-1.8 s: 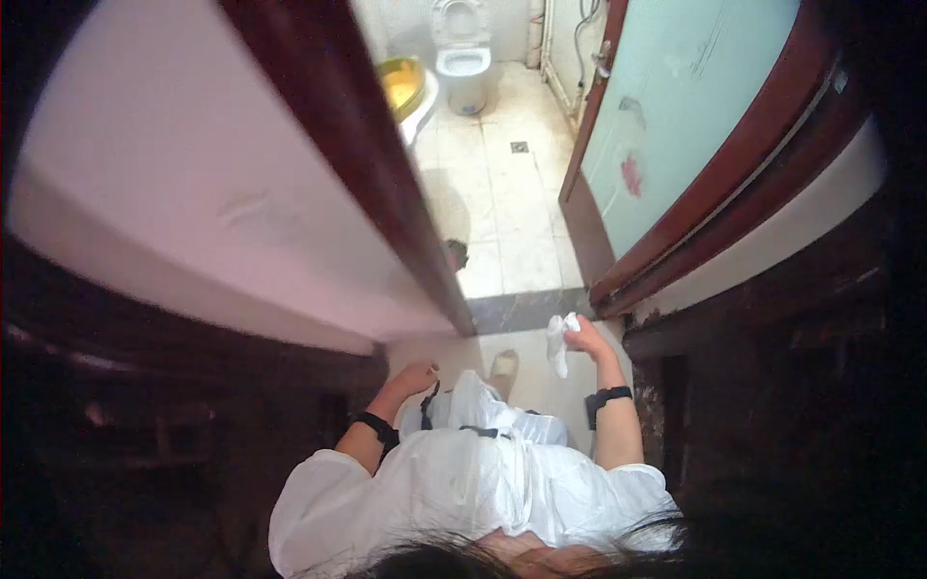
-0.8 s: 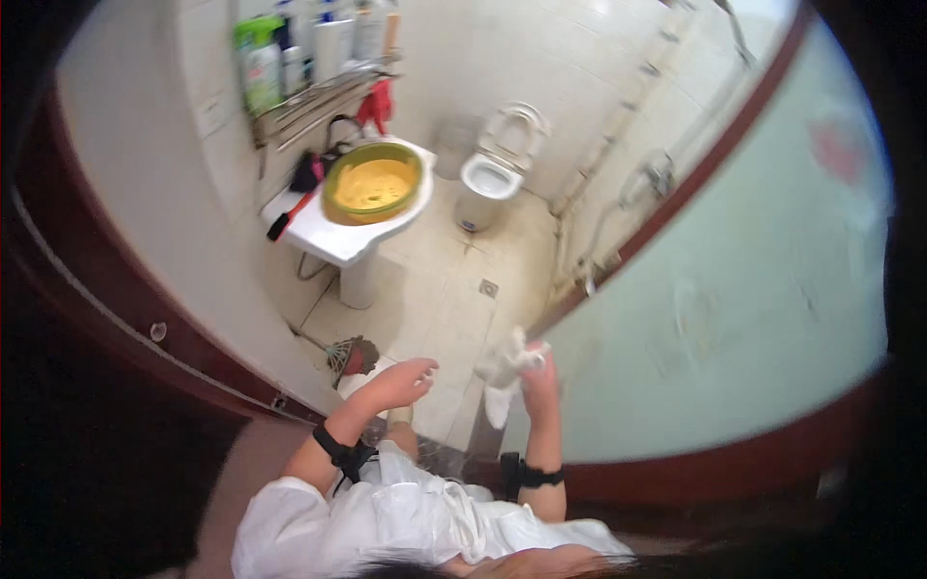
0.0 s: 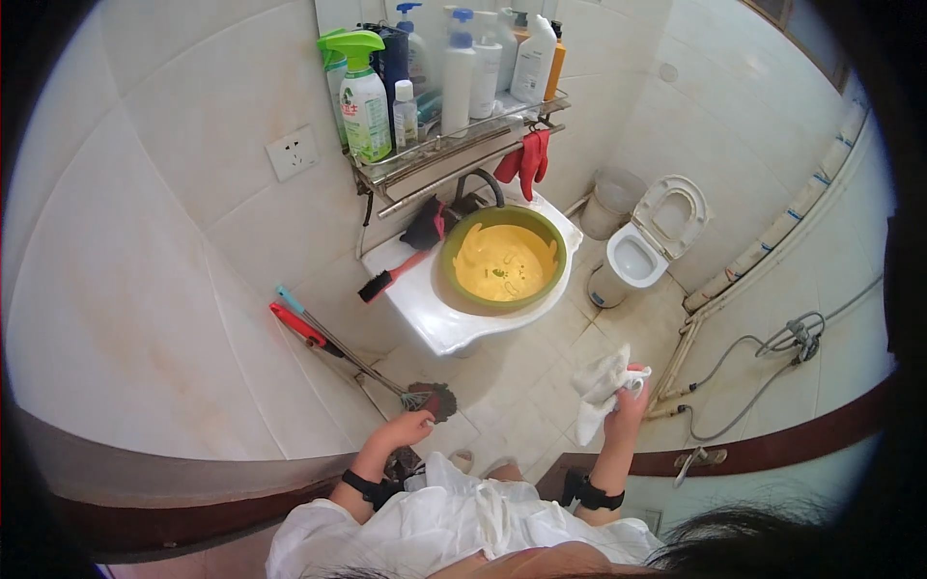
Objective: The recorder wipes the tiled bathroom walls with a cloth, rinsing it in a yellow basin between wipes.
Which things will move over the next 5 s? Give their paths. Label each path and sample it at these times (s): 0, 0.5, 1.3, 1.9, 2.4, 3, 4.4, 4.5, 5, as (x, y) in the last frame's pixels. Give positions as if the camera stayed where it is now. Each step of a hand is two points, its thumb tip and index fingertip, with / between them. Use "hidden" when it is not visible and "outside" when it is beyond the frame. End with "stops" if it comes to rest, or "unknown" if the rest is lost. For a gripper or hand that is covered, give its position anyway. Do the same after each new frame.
white cleaning cloth: (604, 386) (619, 303) (588, 259) (592, 212) (627, 218) (673, 214) (635, 179) (633, 178) (615, 177)
left hand: (429, 429)/(432, 421) (463, 389)/(463, 381) (464, 311)/(460, 320) (463, 302)/(444, 308) (571, 240)/(568, 232) (642, 212)/(644, 207) (639, 186)/(626, 174) (638, 187)/(625, 175) (620, 185)/(609, 176)
right hand: (619, 388)/(628, 369) (627, 302)/(632, 281) (596, 253)/(586, 246) (596, 210)/(577, 199) (631, 219)/(616, 206) (678, 218)/(672, 205) (741, 119)/(745, 124) (745, 118)/(749, 124) (719, 117)/(728, 118)

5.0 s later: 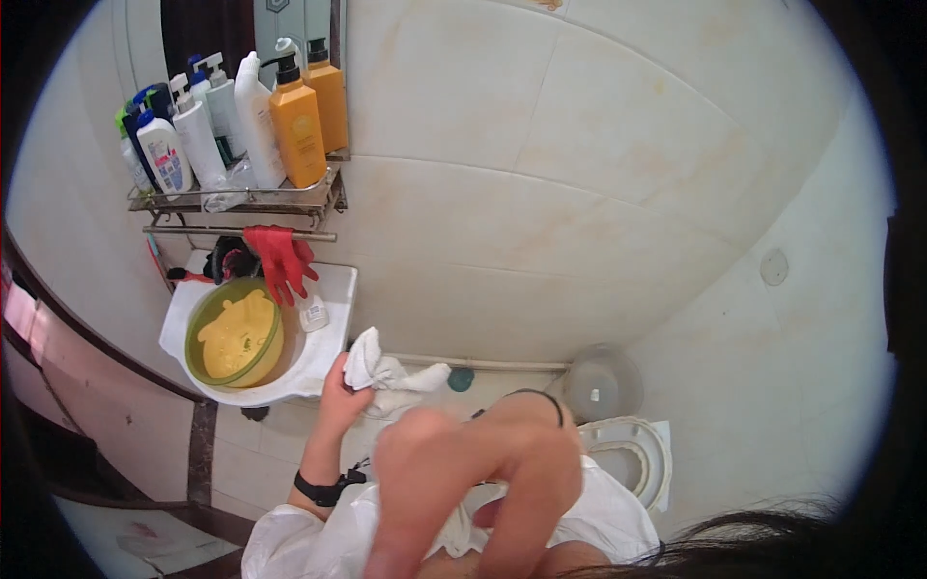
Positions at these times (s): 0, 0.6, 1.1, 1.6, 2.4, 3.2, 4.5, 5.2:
white cleaning cloth: (382, 372) (379, 356) (404, 367) (437, 318) (548, 117) (541, 23) (613, 174) outside
left hand: (371, 387)/(363, 362) (369, 374)/(361, 348) (393, 380)/(395, 357) (377, 357)/(375, 329) (336, 350)/(334, 329) (333, 353)/(328, 335) (389, 347)/(396, 336) (569, 501)/(578, 509)
right hand: (498, 529)/outside (405, 458)/(354, 470) (415, 387)/(401, 343) (446, 333)/(453, 296) (553, 123)/(572, 97) (540, 36)/(556, 13) (611, 177)/(626, 176) outside

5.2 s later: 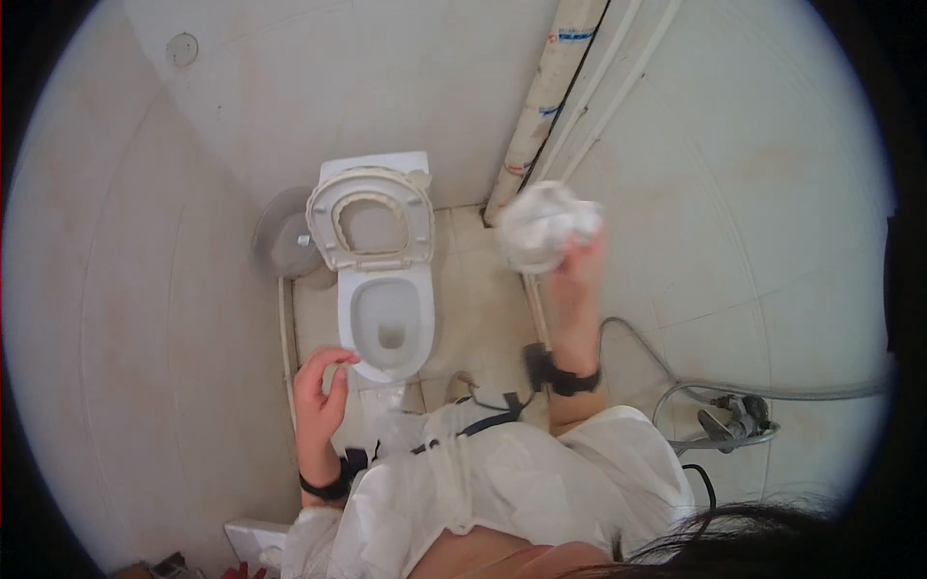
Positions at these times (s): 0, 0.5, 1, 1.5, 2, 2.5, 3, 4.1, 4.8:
white cleaning cloth: (546, 226) (716, 312) (869, 297) (779, 282) (824, 251) (809, 300) (872, 281) (685, 465) outside
left hand: (340, 369)/(349, 357) (562, 482)/(568, 463) (498, 303)/(526, 276) (529, 289)/(548, 273) (508, 277)/(518, 265) (519, 276)/(528, 265) (517, 278)/(530, 268) (555, 399)/(565, 405) (459, 577)/outside
right hand: (562, 232)/(575, 205) (723, 326)/(737, 305) (860, 312)/(886, 302) (774, 296)/(783, 272) (824, 275)/(836, 246) (838, 320)/(837, 267) (860, 301)/(881, 275) (658, 467)/(699, 468) outside

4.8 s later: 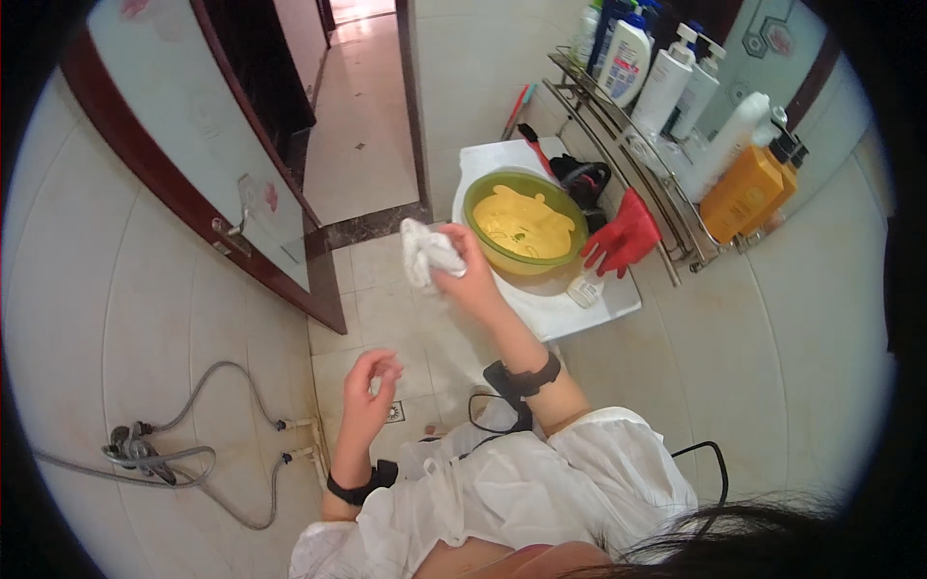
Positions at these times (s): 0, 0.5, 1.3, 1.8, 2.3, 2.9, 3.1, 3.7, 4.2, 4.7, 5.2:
white cleaning cloth: (429, 253) (518, 231) (509, 217) (517, 221) (523, 222) (512, 205) (524, 209) (543, 218) (543, 220) (536, 202) (541, 206)
left hand: (386, 368)/(384, 353) (504, 237)/(522, 213) (497, 230)/(490, 212) (507, 235)/(497, 217) (513, 233)/(504, 217) (506, 216)/(491, 201) (517, 214)/(507, 196) (537, 212)/(534, 210) (543, 216)/(526, 215) (545, 204)/(540, 196) (562, 211)/(556, 204)
right hand: (430, 269)/(438, 231) (511, 246)/(519, 222) (581, 215)/(573, 218) (588, 214)/(579, 212) (591, 219)/(583, 220) (593, 221)/(585, 221) (593, 222)/(584, 221) (581, 217)/(572, 221) (557, 207)/(546, 205) (543, 201)/(533, 199) (564, 207)/(549, 204)

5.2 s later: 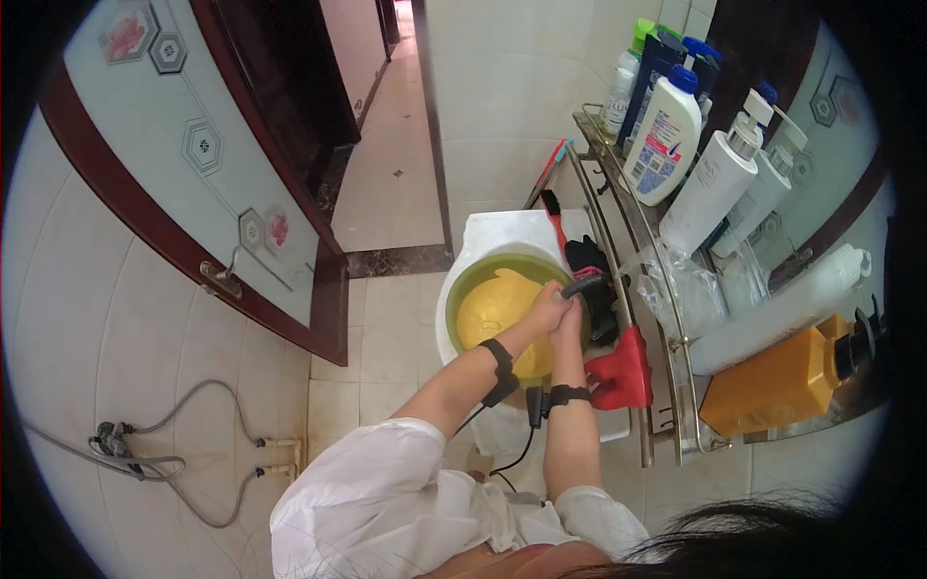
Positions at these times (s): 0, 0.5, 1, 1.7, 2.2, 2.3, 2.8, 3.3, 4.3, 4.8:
white cleaning cloth: (544, 293) (548, 299) (548, 300) (548, 301) (543, 310) (542, 312) (541, 316) (541, 307) (546, 311) (534, 307)
left hand: (567, 302)/(563, 292) (546, 282)/(549, 273) (570, 291)/(572, 296) (546, 280)/(558, 287) (542, 299)/(547, 294) (539, 299)/(542, 293) (553, 297)/(558, 292) (549, 293)/(559, 284) (551, 305)/(557, 295) (538, 302)/(542, 291)
right hand: (575, 294)/(558, 286) (560, 283)/(542, 280) (564, 285)/(556, 281) (549, 312)/(560, 292) (550, 302)/(548, 292) (560, 298)/(557, 292) (549, 293)/(551, 293) (562, 283)/(550, 283) (573, 330)/(600, 327) (567, 318)/(591, 308)

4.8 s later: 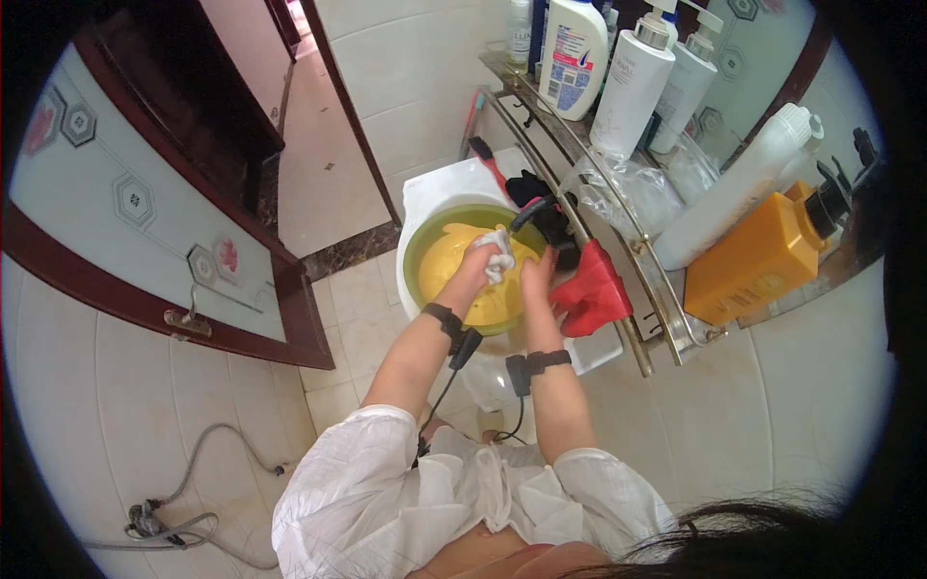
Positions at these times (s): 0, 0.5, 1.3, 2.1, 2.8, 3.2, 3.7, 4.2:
white cleaning cloth: (495, 255) (493, 262) (480, 294) (497, 271) (484, 264) (482, 261) (372, 315) (307, 572)
left hand: (497, 249)/(499, 238) (480, 248)/(493, 259) (483, 254)/(479, 241) (490, 259)/(497, 252) (474, 254)/(468, 251) (451, 226)/(450, 230) (369, 334)/(361, 311) outside/(321, 574)
right hand: (531, 257)/(552, 242) (487, 253)/(488, 260) (489, 249)/(471, 252) (497, 251)/(493, 252) (499, 243)/(489, 244) (499, 258)/(493, 250) (370, 272)/(366, 271) (278, 572)/(283, 565)

